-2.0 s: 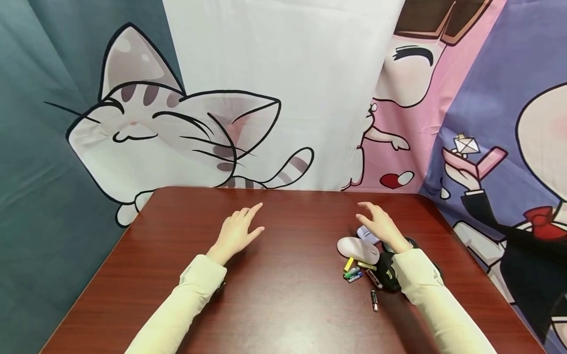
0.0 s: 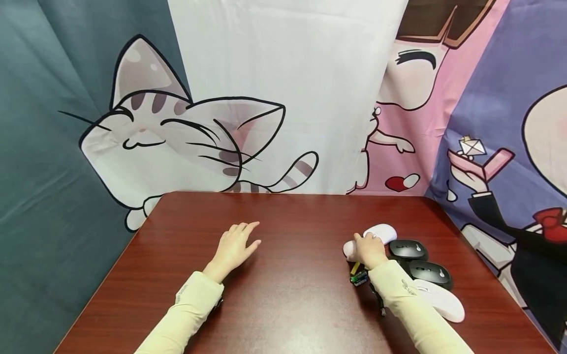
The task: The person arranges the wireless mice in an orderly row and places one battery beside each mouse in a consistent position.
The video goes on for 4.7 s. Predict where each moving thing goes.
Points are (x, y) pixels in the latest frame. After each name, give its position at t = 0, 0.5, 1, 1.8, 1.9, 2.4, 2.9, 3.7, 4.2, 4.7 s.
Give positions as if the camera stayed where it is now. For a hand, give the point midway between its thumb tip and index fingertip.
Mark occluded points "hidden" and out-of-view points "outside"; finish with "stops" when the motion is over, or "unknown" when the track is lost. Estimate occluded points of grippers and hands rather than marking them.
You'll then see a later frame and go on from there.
pinkish-white rounded mouse: (356, 252) (354, 252) (342, 241) (295, 250) (295, 250) (295, 249) (292, 248) (245, 238) (237, 237) (240, 235)
left hand: (258, 233) (253, 234) (235, 233) (231, 235) (231, 235) (233, 236) (224, 237) (220, 237) (215, 239) (216, 240)
right hand: (353, 252) (353, 253) (338, 242) (294, 257) (294, 257) (288, 241) (286, 249) (239, 237) stops

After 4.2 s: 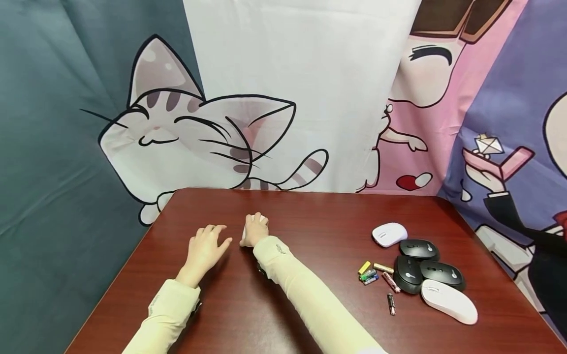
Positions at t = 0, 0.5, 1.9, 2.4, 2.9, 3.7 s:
pinkish-white rounded mouse: (247, 233) (250, 231) (258, 228) stops
left hand: (226, 234) (226, 236) (251, 218) (258, 220) (262, 223) (263, 226)
right hand: (243, 233) (246, 233) (286, 207) (313, 204) (354, 212) (397, 244)

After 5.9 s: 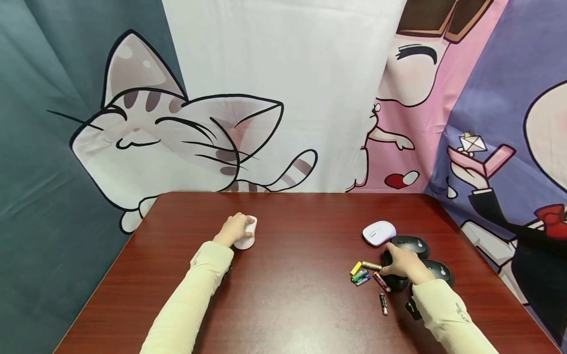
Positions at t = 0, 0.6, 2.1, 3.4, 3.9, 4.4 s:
small black mouse: (395, 270) (365, 242) (289, 223) (282, 232) (282, 232) (287, 232)
right hand: (384, 263) (355, 238) (281, 219) (274, 226) (274, 227) (284, 219)

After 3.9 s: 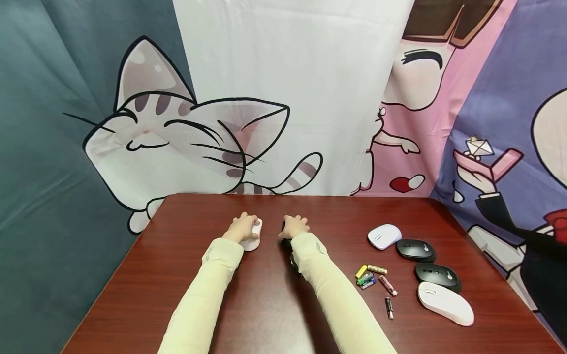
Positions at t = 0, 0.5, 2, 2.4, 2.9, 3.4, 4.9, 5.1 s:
left hand: (256, 233) (257, 233) (268, 226) (288, 224) (301, 225) (300, 230) stops
right hand: (279, 229) (290, 221) (339, 222) (358, 222) (374, 233) stops

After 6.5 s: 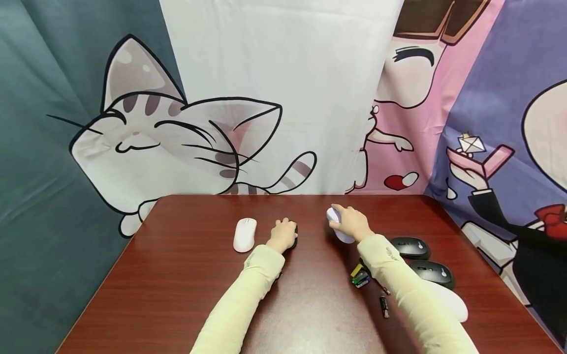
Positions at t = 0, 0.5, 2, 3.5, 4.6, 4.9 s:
lavender mouse: (340, 225) (331, 230) stops
left hand: (296, 233) (295, 233) (296, 231) (265, 221) (221, 235) (214, 234)
right hand: (332, 215) (325, 221) (320, 224) (357, 223) (417, 277) (422, 292)

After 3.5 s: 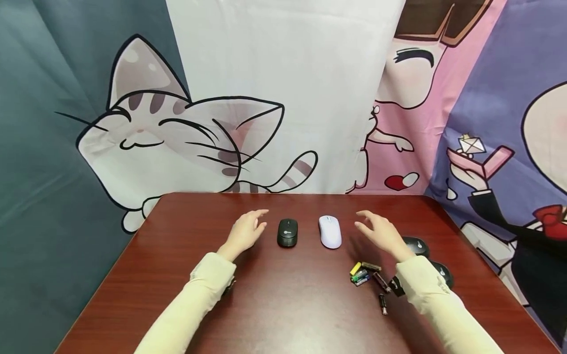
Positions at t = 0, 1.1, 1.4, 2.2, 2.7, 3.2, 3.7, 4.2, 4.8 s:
flat white mouse: (441, 297) (441, 297) (436, 297) (435, 308) (433, 310) (426, 306) (378, 274) (315, 265) (273, 265)
left hand: (266, 219) (223, 231) (216, 231) (221, 236) (221, 238) (216, 240) (214, 239) (228, 236) (244, 224)
right hand: (357, 221) (416, 276) (421, 290) (419, 304) (417, 304) (414, 295) (370, 263) (306, 252) (264, 254)

